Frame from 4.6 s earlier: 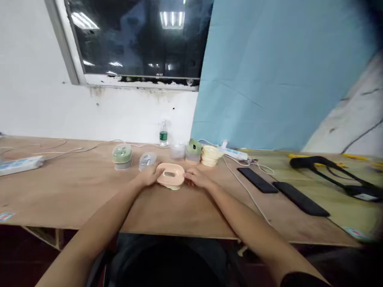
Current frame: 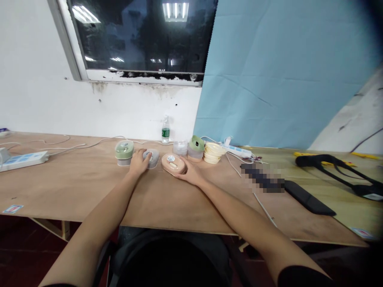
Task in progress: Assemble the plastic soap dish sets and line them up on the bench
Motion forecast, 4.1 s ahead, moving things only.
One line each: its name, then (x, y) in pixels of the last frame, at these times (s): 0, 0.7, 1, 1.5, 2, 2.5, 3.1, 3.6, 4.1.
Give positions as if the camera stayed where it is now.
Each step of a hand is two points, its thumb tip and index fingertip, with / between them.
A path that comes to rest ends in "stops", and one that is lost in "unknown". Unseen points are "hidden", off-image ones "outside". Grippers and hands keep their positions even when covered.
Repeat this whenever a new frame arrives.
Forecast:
pink soap dish body: (174, 166) (154, 152) (153, 154) (149, 154) stops
clear soap dish lid: (173, 161) (154, 147) (153, 148) (149, 148) stops
cream soap dish tray: hidden hidden hidden hidden hidden hidden (213, 148) (217, 135) (181, 171)
left hand: (150, 153)/(148, 150) (153, 154)/(148, 147) (140, 147)/(133, 141) unknown
right hand: (176, 176)/(179, 156) (152, 161)/(162, 149) (152, 166)/(163, 150) (149, 165)/(159, 149) (152, 165)/(157, 149) (197, 151)/(197, 145) (218, 154)/(220, 151) (221, 152)/(221, 150) (192, 165)/(192, 165)

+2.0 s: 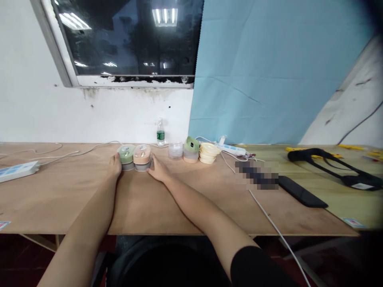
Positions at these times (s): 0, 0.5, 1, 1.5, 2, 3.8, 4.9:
cream soap dish tray: hidden hidden (208, 148) (210, 136) (177, 173) (176, 181) (176, 185)
right hand: (147, 169)/(152, 153) (192, 152)/(191, 146) (213, 153)/(215, 150) (215, 151)/(216, 150) (187, 166)/(187, 167) unknown

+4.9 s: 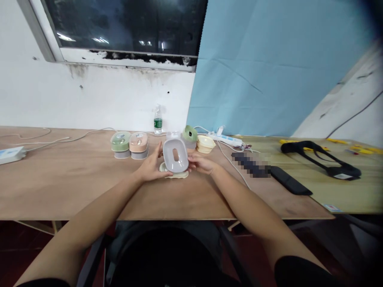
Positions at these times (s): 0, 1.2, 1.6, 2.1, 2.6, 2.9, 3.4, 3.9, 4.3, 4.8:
gray soap dish body: (175, 155) (174, 165) (174, 165) (172, 165) stops
clear soap dish lid: hidden hidden hidden (172, 136) (171, 138) (171, 121) (175, 149) (172, 160) stops
right hand: (187, 158)/(186, 162) (180, 158)/(178, 158) (180, 159)/(178, 159) (176, 139)/(174, 137) (176, 136)/(173, 137) (177, 136)/(178, 135) (188, 151)/(188, 154) (182, 155)/(186, 165) (180, 158)/(185, 167) (179, 159)/(187, 167)

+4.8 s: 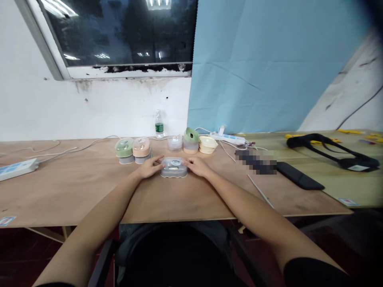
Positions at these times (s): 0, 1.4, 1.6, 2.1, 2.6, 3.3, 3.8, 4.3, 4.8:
gray soap dish body: (174, 170) (117, 144) (121, 143) stops
clear soap dish lid: (174, 164) (117, 139) (121, 138) stops
cream soap dish tray: hidden (207, 142) (207, 142) (208, 141) (207, 141) (208, 138) (182, 144) (175, 173) (172, 170)
left hand: (164, 166)/(163, 157) (125, 145)/(104, 139) (129, 145)/(108, 139) (131, 148)/(109, 140) (131, 148)/(110, 140) (130, 148)/(109, 140) (135, 147)/(117, 135) (176, 185)/(177, 169) (173, 179)/(173, 165)
right hand: (182, 162)/(190, 169) (182, 164)/(185, 168) (182, 165)/(184, 167) (196, 150)/(195, 152) (215, 147)/(215, 144) (212, 146)/(212, 143) (189, 155)/(193, 154) (182, 161)/(190, 166) (187, 146)/(191, 139)

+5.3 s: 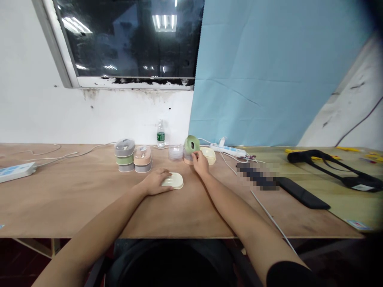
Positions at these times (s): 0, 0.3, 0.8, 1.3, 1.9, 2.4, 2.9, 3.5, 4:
green soap dish body: (191, 145) (193, 140) (177, 150) (171, 166) (172, 177) stops
clear soap dish lid: hidden hidden hidden hidden hidden (173, 152) (174, 147) (172, 155) (172, 165)
left hand: (173, 189)/(173, 175) (175, 187)/(173, 169) (166, 169)/(152, 149) (163, 166)/(159, 155) (163, 173)/(160, 177) (165, 173)/(161, 177) (165, 173)/(161, 172) (164, 170)/(159, 154) (161, 168)/(162, 158)
right hand: (193, 154)/(193, 153) (194, 153)/(196, 151) (179, 166)/(183, 161) (182, 163)/(183, 162) (179, 170)/(186, 174) (173, 154)/(172, 150) (175, 152)/(174, 146) (182, 161)/(186, 150) unknown

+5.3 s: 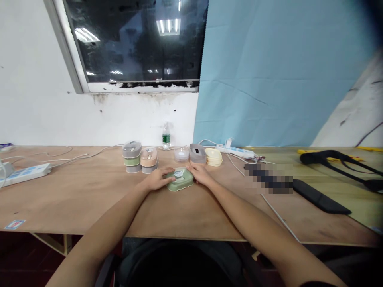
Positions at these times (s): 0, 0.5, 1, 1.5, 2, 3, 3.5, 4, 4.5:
green soap dish body: (180, 181) (180, 179) (179, 172) (185, 171) (165, 151) (149, 151) stops
clear soap dish lid: (180, 174) (180, 173) (179, 169) (185, 166) (164, 145) (149, 147) stops
cream soap dish tray: hidden hidden hidden hidden hidden (214, 153) (213, 153) (213, 153) (214, 139)
left hand: (175, 180)/(176, 171) (173, 191)/(176, 169) (171, 183)/(175, 165) (176, 182)/(180, 166) (160, 163)/(155, 148) (150, 159)/(144, 147) (168, 172)/(169, 160) (175, 185)/(176, 176) (174, 184)/(175, 171)
right hand: (187, 166)/(189, 174) (187, 166)/(190, 174) (188, 164)/(186, 165) (193, 158)/(187, 160) (193, 159)/(185, 161) (194, 158)/(192, 160) (218, 159)/(219, 155) (217, 159)/(216, 158) (217, 154)/(216, 151)

